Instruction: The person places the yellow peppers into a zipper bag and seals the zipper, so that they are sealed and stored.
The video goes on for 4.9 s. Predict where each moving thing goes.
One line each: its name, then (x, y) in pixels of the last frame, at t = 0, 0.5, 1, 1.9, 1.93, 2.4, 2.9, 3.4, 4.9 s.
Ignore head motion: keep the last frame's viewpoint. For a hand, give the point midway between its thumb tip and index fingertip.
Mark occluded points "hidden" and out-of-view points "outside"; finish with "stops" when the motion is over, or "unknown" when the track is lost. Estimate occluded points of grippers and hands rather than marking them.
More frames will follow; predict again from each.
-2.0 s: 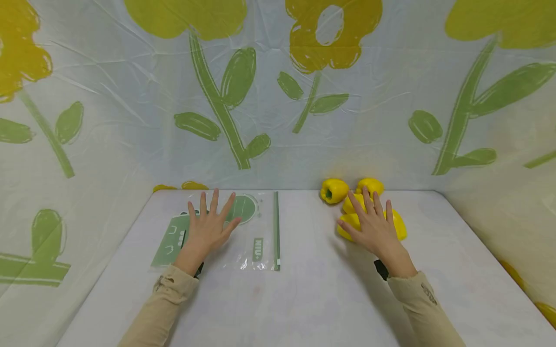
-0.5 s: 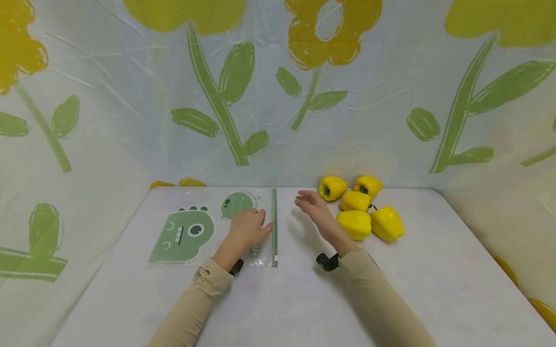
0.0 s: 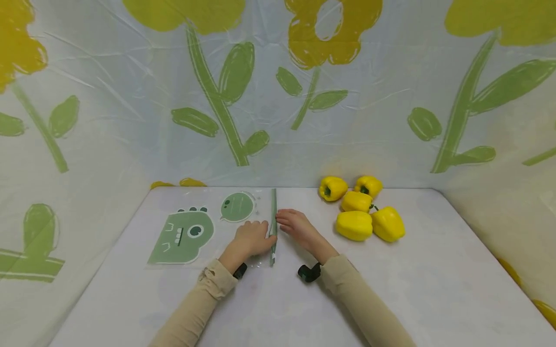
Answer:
yellow bell pepper: (354, 226) (354, 226) (354, 226) (354, 226) (354, 226) (349, 230) (344, 219) (299, 186) (262, 205)
left hand: (269, 235) (271, 239) (271, 244) (275, 241) (275, 242) (276, 241) (276, 241) (277, 242) (276, 245)
right hand: (279, 214) (279, 218) (276, 227) (318, 196) (326, 195) (354, 227) (346, 219) (303, 190) (271, 208)

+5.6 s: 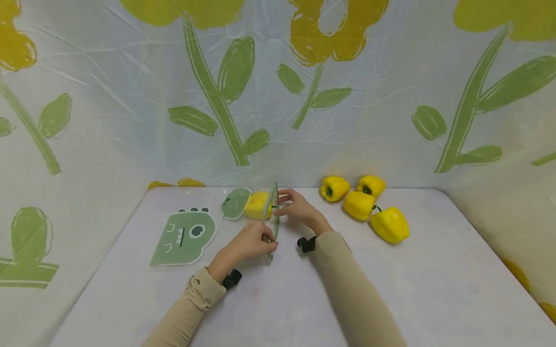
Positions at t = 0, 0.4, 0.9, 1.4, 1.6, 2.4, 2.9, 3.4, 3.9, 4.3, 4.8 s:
yellow bell pepper: (334, 188) (331, 189) (326, 195) (314, 182) (302, 190) (275, 216) (278, 218) (265, 218) (259, 217) stops
right hand: (278, 201) (328, 180) (324, 192) (315, 184) (305, 192) (275, 218) (294, 218) (281, 221) (275, 221) (322, 192) (362, 203)

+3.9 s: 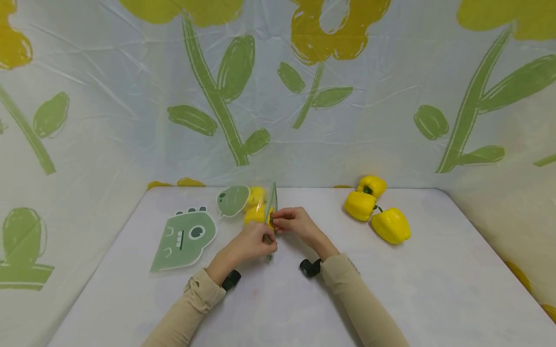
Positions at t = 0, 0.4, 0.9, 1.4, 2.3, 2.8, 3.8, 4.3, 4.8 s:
clear zipper bag with green dinosaur print: (215, 226) (215, 226) (216, 226) (215, 226) (215, 226) (212, 231) (209, 235) stops
yellow bell pepper: (254, 198) (254, 198) (254, 198) (254, 198) (254, 198) (251, 198) (245, 199) (242, 199) (238, 201)
yellow bell pepper: (259, 218) (259, 217) (259, 217) (259, 217) (259, 217) (250, 218) (239, 223) (228, 224) (215, 228)
yellow bell pepper: (360, 205) (360, 205) (356, 203) (351, 200) (291, 208) (281, 217) (272, 220) (258, 220) (246, 220)
right hand: (275, 221) (322, 192) (363, 203) (356, 199) (293, 209) (283, 218) (287, 221) (280, 223) (275, 230)

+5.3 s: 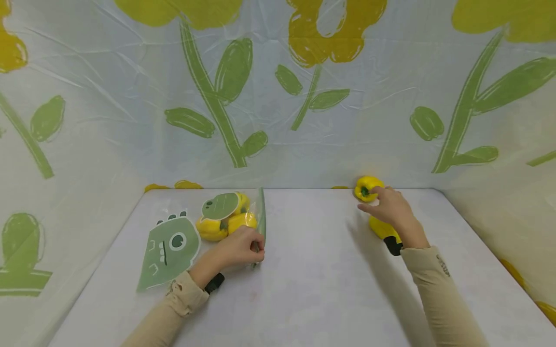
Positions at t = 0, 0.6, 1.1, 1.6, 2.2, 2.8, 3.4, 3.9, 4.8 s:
yellow bell pepper: (383, 227) (378, 223) (339, 180) (291, 196) (276, 209) (264, 208) (263, 211) (262, 212) (255, 208)
right hand: (364, 202) (373, 211) (340, 173) (296, 196) (279, 210) (263, 208) (276, 209) (278, 214) (271, 214)

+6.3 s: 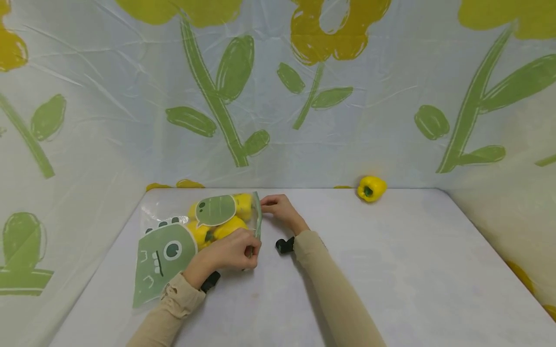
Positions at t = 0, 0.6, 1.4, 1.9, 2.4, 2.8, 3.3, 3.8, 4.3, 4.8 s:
clear zipper bag with green dinosaur print: (198, 241) (201, 236) (224, 228) stops
yellow bell pepper: (198, 211) (203, 207) (228, 200) (228, 200) (228, 199) (227, 199) (228, 200) (227, 199) (223, 200) (219, 202)
yellow bell pepper: (200, 235) (207, 232) (230, 224) (229, 224) (230, 224) (230, 224) (230, 224) (230, 224) (227, 225) (224, 226)
yellow bell pepper: (229, 228) (237, 226) (260, 223) (260, 223) (260, 223) (260, 222) (260, 222) (259, 222) (255, 223) (250, 224)
yellow bell pepper: (242, 206) (248, 203) (271, 200) (271, 200) (271, 200) (270, 199) (270, 199) (269, 199) (266, 198) (262, 198)
yellow bell pepper: (372, 189) (372, 189) (372, 189) (369, 190) (362, 197) (352, 216) (342, 205) (300, 211) (283, 213) (276, 214)
left hand: (253, 260) (262, 258) (289, 256) (289, 257) (288, 256) (288, 256) (288, 256) (287, 253) stops
right hand: (259, 209) (270, 202) (320, 187) (370, 188) (362, 197) (356, 214) (342, 208) (301, 211) (288, 214) (288, 216)

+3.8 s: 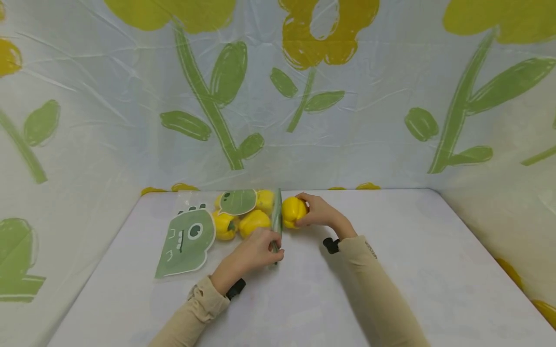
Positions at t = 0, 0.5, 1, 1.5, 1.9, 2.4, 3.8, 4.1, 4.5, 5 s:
clear zipper bag with green dinosaur print: (219, 229) (217, 231) (218, 233) (217, 236) (214, 241) (211, 246) (230, 230) stops
yellow bell pepper: (222, 201) (218, 203) (214, 205) (210, 207) (201, 214) (193, 222) (222, 201) stops
yellow bell pepper: (225, 226) (223, 227) (220, 228) (217, 230) (212, 231) hidden (224, 219) stops
yellow bell pepper: (254, 224) (250, 225) (245, 226) (241, 227) (235, 232) (230, 237) (245, 231) stops
yellow bell pepper: (264, 200) (261, 200) (257, 200) (252, 200) (245, 202) hidden (263, 202) (264, 202) (263, 201) hidden
yellow bell pepper: (295, 212) (278, 215) (271, 215) (267, 215) (259, 215) (255, 219) (272, 219) stops
left hand: (282, 254) (279, 255) (279, 255) (278, 255) (278, 255) (277, 255) (289, 261) (293, 261) (277, 272) (281, 262)
right hand: (296, 212) (283, 216) (283, 217) (286, 218) (286, 221) (284, 227) (285, 210) (286, 210) (297, 229) (291, 266)

